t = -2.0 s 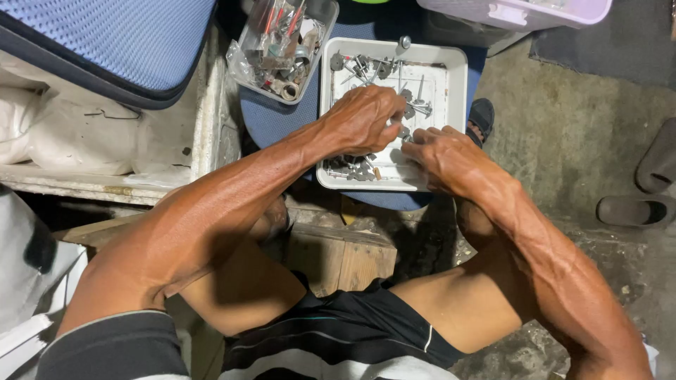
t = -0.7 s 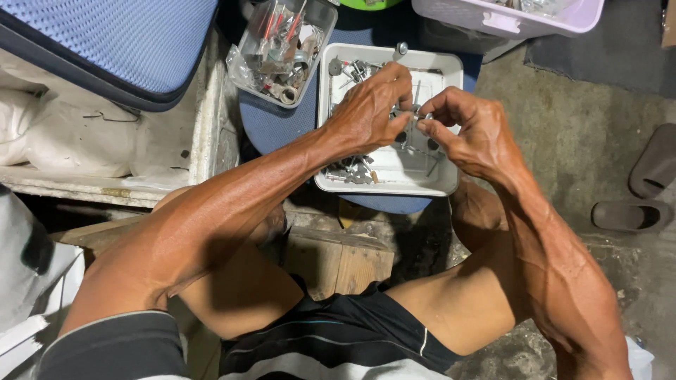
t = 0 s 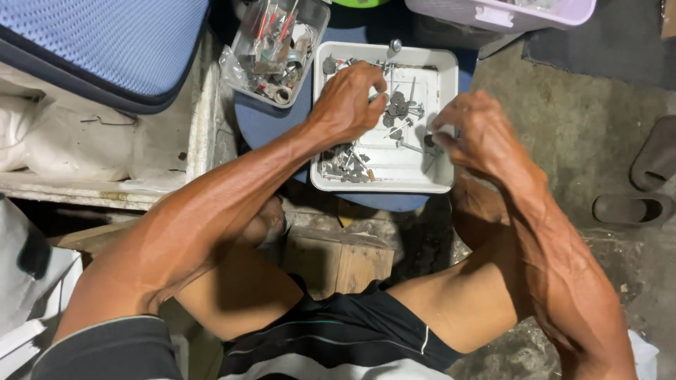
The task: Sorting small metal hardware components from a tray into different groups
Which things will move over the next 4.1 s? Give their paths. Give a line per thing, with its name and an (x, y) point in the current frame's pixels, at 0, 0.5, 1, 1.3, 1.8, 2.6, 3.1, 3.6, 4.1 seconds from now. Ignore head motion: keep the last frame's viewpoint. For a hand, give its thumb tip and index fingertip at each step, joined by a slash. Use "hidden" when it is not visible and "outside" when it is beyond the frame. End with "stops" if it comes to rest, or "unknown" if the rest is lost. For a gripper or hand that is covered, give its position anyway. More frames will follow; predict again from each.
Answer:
silver roofing nail: hidden hidden hidden hidden (394, 88) (394, 95) (397, 95) (401, 99) (429, 100)
left hand: (382, 93)/(383, 99) (359, 60)/(361, 77) (356, 54)/(356, 67) (355, 63)/(351, 78) (378, 94)/(395, 66) (386, 93)/(384, 101) (382, 93)/(391, 101) (394, 100)/(406, 99) (377, 83)/(375, 93)
right hand: (441, 131)/(438, 128) (429, 134)/(430, 133) (389, 77)/(376, 57) (398, 86)/(397, 76) (401, 95)/(401, 94) (394, 98)/(399, 93) (398, 95)/(402, 99) (407, 98)/(411, 100) (433, 103)/(426, 98)

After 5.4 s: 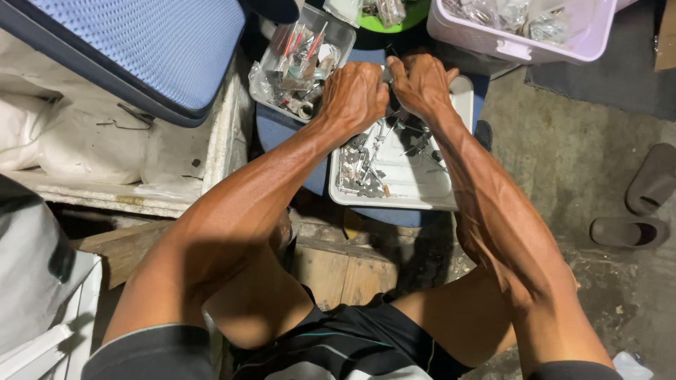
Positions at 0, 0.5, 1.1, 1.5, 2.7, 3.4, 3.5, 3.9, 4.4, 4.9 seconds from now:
silver roofing nail: hidden (392, 57) (439, 86) (439, 108) (425, 107) hidden hidden hidden hidden hidden
left hand: (376, 85)/(372, 98) (385, 73)/(383, 60) (435, 87)/(424, 84) (440, 95)/(436, 94) (399, 90)/(401, 94) (375, 112)/(370, 115) (374, 111)/(372, 111) (378, 103)/(380, 104) (367, 83)/(371, 69) (390, 97)/(394, 98)
right hand: (392, 57)/(410, 85) (397, 79)/(399, 63) (448, 91)/(447, 94) (445, 97)/(444, 106) (429, 115)/(434, 107) (437, 124)/(437, 113) (443, 130)/(444, 121) (427, 167)/(429, 149) (438, 148)/(445, 139) (436, 114)/(437, 109)

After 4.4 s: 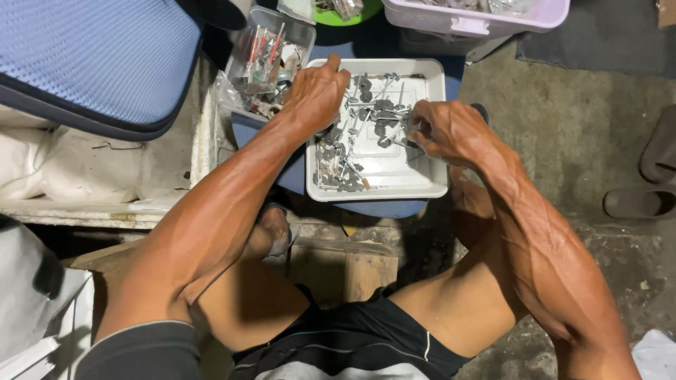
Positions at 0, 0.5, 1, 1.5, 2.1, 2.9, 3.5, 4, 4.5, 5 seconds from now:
silver roofing nail: hidden hidden (388, 100) (410, 107) hidden hidden hidden hidden hidden hidden
silver roofing nail: hidden hidden hidden hidden hidden hidden (400, 120) (399, 106) (414, 106) (393, 117)
left hand: (335, 80)/(339, 65) (358, 91)/(362, 92) (365, 103)/(377, 96) (358, 82)/(367, 65) (350, 102)/(354, 105) (315, 88)/(331, 82) (331, 100)/(339, 102) (391, 108)/(396, 113) (376, 127)/(381, 140) (378, 107)/(376, 103)
right hand: (413, 136)/(420, 126) (399, 102)/(401, 98) (392, 97)/(401, 97) (411, 109)/(406, 102) (417, 144)/(411, 131) (429, 148)/(413, 129) (408, 124)/(407, 119) (410, 102)/(401, 97) (420, 107)/(413, 105) (401, 121)/(400, 118)

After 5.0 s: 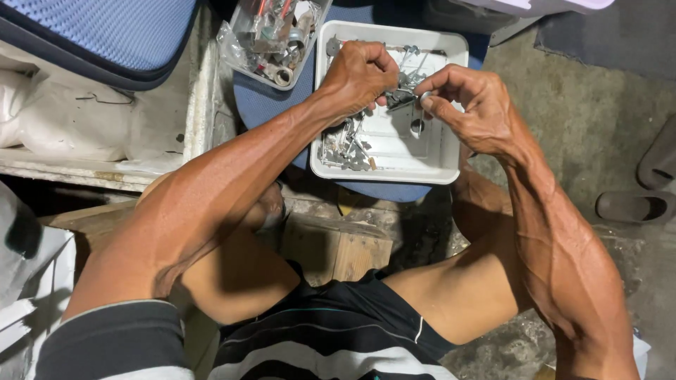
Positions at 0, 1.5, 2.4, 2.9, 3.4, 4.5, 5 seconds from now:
left hand: (396, 82)/(394, 77) (408, 85)/(407, 86) (340, 66)/(343, 73) (355, 68)/(359, 69) (353, 65)/(368, 59) (386, 65)/(384, 70) (384, 67)/(386, 74)
right hand: (422, 100)/(421, 96) (427, 105)/(416, 76) (419, 73)/(414, 52) (386, 101)/(385, 81) (420, 71)/(419, 75) (411, 93)/(407, 87) (408, 102)/(405, 99)

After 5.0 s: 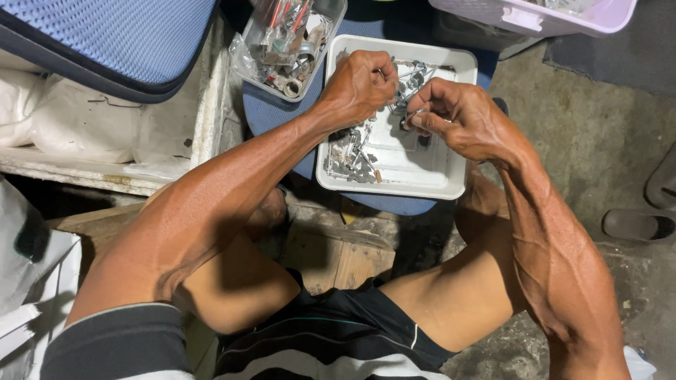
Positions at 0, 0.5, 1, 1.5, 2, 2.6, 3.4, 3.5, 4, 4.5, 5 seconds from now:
silver roofing nail: (412, 116) (418, 97) hidden hidden hidden hidden hidden hidden hidden hidden hidden
left hand: (393, 81)/(394, 88) (397, 81)/(400, 90) (365, 66)/(369, 79) (402, 69)/(398, 59) (401, 78)/(408, 70) (409, 74)/(414, 66) (407, 74)/(402, 71) (406, 76)/(401, 75) (399, 107)/(393, 93) (365, 79)/(377, 75) (379, 92)/(386, 95)
right hand: (415, 117)/(412, 113) (423, 97)/(431, 93) (393, 72)/(393, 62) (406, 52)/(408, 62) (408, 66)/(415, 76) (410, 72)/(418, 67) (411, 74)/(420, 71) (412, 67)/(419, 72) (442, 75)/(439, 70) (408, 136)/(401, 116) (437, 109)/(423, 101)

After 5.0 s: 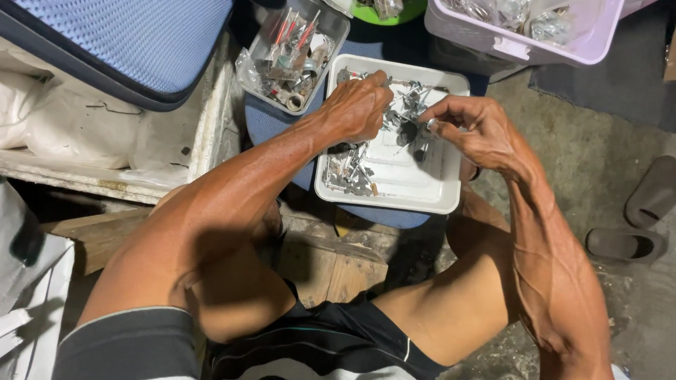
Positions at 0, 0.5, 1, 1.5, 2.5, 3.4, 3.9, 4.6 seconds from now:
silver roofing nail: (431, 126) (429, 126) (424, 128) (418, 128) (421, 106) hidden hidden hidden
left hand: (376, 109)/(383, 113) (390, 112)/(380, 110) (388, 118)/(381, 114) (392, 96)/(387, 104) (410, 105)/(414, 108) (378, 97)/(370, 115) (364, 101)/(366, 111) (387, 118)/(378, 119)
right hand: (431, 128)/(419, 119) (427, 129)/(421, 127) (425, 129)/(417, 128) (419, 130)/(412, 124) (421, 116)/(422, 109) (425, 131)/(424, 132) (409, 134)/(403, 114) (434, 137)/(430, 124)

